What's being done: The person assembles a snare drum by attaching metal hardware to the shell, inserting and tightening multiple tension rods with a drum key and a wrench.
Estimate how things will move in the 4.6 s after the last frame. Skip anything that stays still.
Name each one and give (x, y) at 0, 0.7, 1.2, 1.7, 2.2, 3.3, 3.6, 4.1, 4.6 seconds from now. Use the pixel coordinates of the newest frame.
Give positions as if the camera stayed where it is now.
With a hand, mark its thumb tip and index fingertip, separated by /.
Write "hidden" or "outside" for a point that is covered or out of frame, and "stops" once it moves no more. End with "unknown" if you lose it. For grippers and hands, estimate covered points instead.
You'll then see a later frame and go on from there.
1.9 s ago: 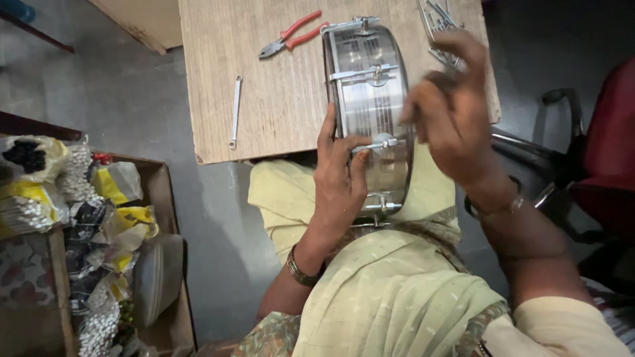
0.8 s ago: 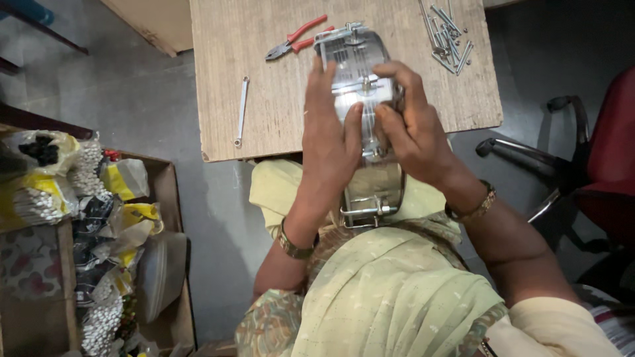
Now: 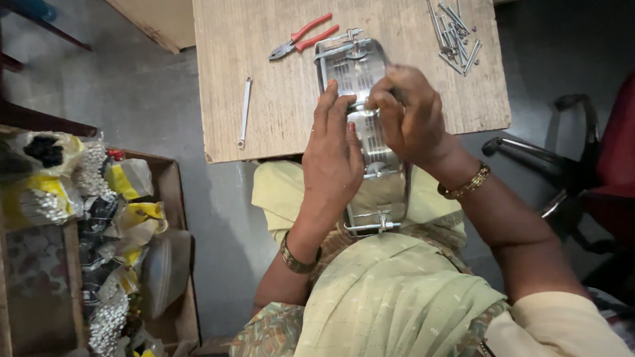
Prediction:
steel snare drum: (367, 132) (371, 134) (371, 134) (373, 136) (374, 133) (370, 129) (371, 126) (378, 140) (362, 136)
open-ended steel wrench: (392, 94) (401, 85) (425, 50) (382, 57) (393, 57) (403, 76) (415, 74) (434, 97) (438, 129)
left hand: (350, 127)/(348, 96) (355, 130)/(357, 99) (357, 130)/(359, 97) (356, 132)/(361, 95) (360, 135)/(364, 97) (360, 143)/(362, 110) (368, 138)/(361, 106) (382, 138)/(364, 111) (369, 167)/(355, 157)
right hand: (393, 87)/(406, 63) (396, 70)/(409, 37) (420, 35)/(430, 13) (374, 25)/(369, 16) (379, 39)/(378, 16) (392, 64)/(398, 28) (405, 62)/(416, 28) (421, 92)/(438, 54) (433, 122)/(454, 92)

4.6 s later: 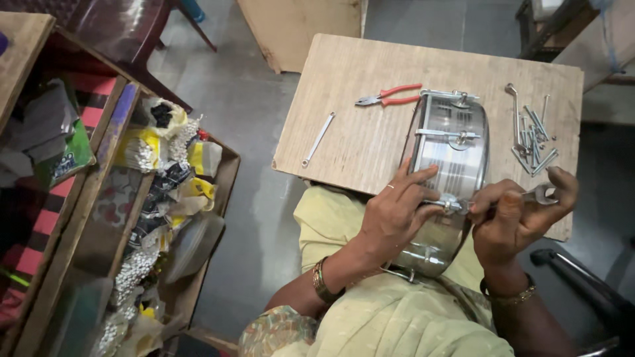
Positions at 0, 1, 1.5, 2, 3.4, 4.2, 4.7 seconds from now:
steel snare drum: (443, 181) (434, 171) (443, 174) (448, 174) (458, 163) (470, 167) (466, 164)
open-ended steel wrench: (514, 199) (495, 187) (506, 201) (488, 165) (552, 184) (525, 175) (506, 211)
left hand: (440, 209)/(431, 195) (430, 199)/(420, 186) (433, 203)/(414, 164) (443, 212)/(438, 170) (454, 206)/(457, 193) (458, 200)/(466, 191) (451, 195)/(458, 187)
right hand: (511, 192)/(539, 174) (495, 178)/(525, 161) (512, 192)/(538, 181) (481, 161)/(485, 135) (562, 162)/(580, 148) (516, 169)/(533, 148) (502, 210)/(519, 205)

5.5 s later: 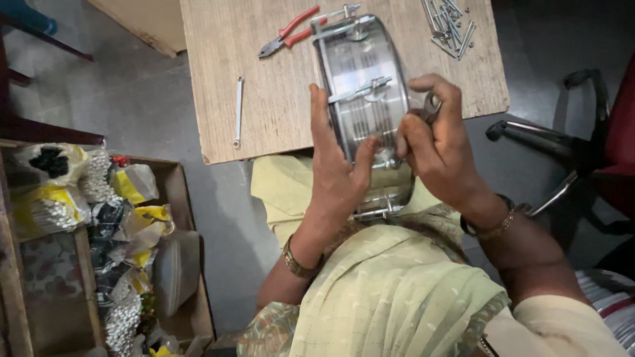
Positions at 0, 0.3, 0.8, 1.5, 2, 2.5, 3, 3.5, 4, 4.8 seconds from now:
steel snare drum: (365, 116) (363, 118) (353, 126) (367, 123) (368, 116) (390, 114) (395, 105) stops
open-ended steel wrench: (419, 121) (474, 106) (447, 119) (469, 126) (417, 199) (451, 150) (499, 157) (469, 152) (474, 134) (427, 172)
left hand: (369, 140)/(320, 97) (345, 143)/(325, 99) (335, 168)/(316, 136) (350, 169)/(344, 124) (345, 141)/(325, 110) (381, 159)/(382, 139) (385, 149)/(361, 147) (387, 151)/(365, 122) (388, 154)/(368, 144) (391, 159)/(372, 140)
right hand: (408, 121)/(414, 86) (473, 100)/(501, 68) (443, 110)/(465, 91) (473, 110)/(498, 96) (410, 202)/(427, 183) (452, 148)/(468, 124) (513, 158)/(541, 134) (480, 151)/(503, 130) (488, 128)/(511, 104) (411, 163)/(425, 159)

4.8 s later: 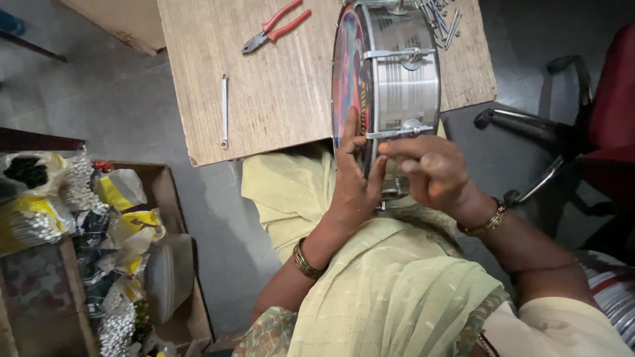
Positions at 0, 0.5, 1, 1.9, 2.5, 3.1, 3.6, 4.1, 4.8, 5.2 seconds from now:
steel snare drum: (389, 99) (375, 99) (385, 95) (384, 95) (386, 94) (385, 100) (385, 101) (380, 101) (356, 111) (358, 108)
open-ended steel wrench: (422, 171) (399, 168) (386, 168) (384, 186) (381, 166) (367, 179) (502, 113) (449, 152) (375, 105) (387, 164)
left hand: (384, 156)/(363, 138) (386, 160)/(363, 134) (387, 160)/(361, 135) (375, 152)/(358, 128) (386, 161)/(345, 122) (372, 155)/(349, 120) (383, 138)/(380, 107) (376, 142)/(374, 127) (348, 155)/(341, 148) (347, 151)/(341, 143)
right hand: (405, 161)/(419, 157) (397, 172)/(391, 173) (383, 176)/(376, 179) (377, 202)/(373, 199) (383, 171)/(373, 166) (367, 185)/(359, 182) (507, 106)/(533, 90) (435, 146)/(465, 138) (369, 92)/(368, 65) (387, 157)/(393, 150)

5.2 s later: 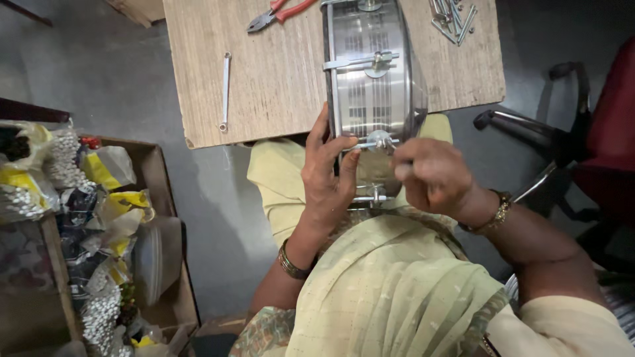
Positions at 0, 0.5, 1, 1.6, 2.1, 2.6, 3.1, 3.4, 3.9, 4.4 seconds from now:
steel snare drum: (372, 101) (370, 99) (371, 104) (374, 97) (372, 98) (366, 98) (359, 111) (355, 109) (343, 116) (341, 135)
open-ended steel wrench: (402, 164) (443, 127) (399, 102) (422, 132) (429, 157) (412, 93) (400, 114) (403, 120) (389, 127) (390, 163)
left hand: (357, 147)/(352, 138) (359, 147)/(354, 138) (364, 149)/(359, 139) (363, 142)/(359, 133) (360, 142)/(357, 133) (359, 141)/(354, 130) (365, 92)/(346, 56) (365, 93)/(357, 60) (347, 102)/(343, 75) (336, 133)/(333, 111)
right hand: (402, 156)/(412, 150) (421, 121)/(434, 102) (398, 91)/(400, 57) (411, 124)/(427, 107) (436, 158)/(464, 140) (401, 80)/(409, 56) (388, 110)/(396, 86) (385, 115)/(391, 83) (372, 119)/(378, 90) (382, 165)/(387, 136)

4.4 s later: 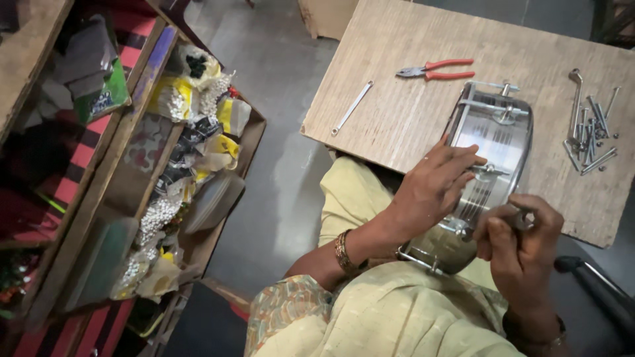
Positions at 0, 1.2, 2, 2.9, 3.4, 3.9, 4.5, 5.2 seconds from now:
steel snare drum: (474, 178) (482, 168) (499, 160) (510, 162) (507, 163) (506, 164) (512, 166) (508, 158)
open-ended steel wrench: (504, 222) (480, 234) (493, 214) (592, 217) (573, 192) (579, 214) (604, 232) (573, 233)
left hand: (471, 175)/(482, 157) (455, 197)/(441, 166) (462, 170)/(441, 132) (465, 177)/(460, 142) (470, 181)/(476, 145) (469, 181)/(475, 146) (460, 193)/(467, 155) (465, 199)/(474, 162)
right hand: (494, 220)/(517, 199) (466, 238)/(479, 214) (484, 211)/(499, 191) (603, 216)/(634, 201) (578, 176)/(602, 169) (588, 203)/(621, 206) (608, 222)/outside (570, 234)/(609, 231)

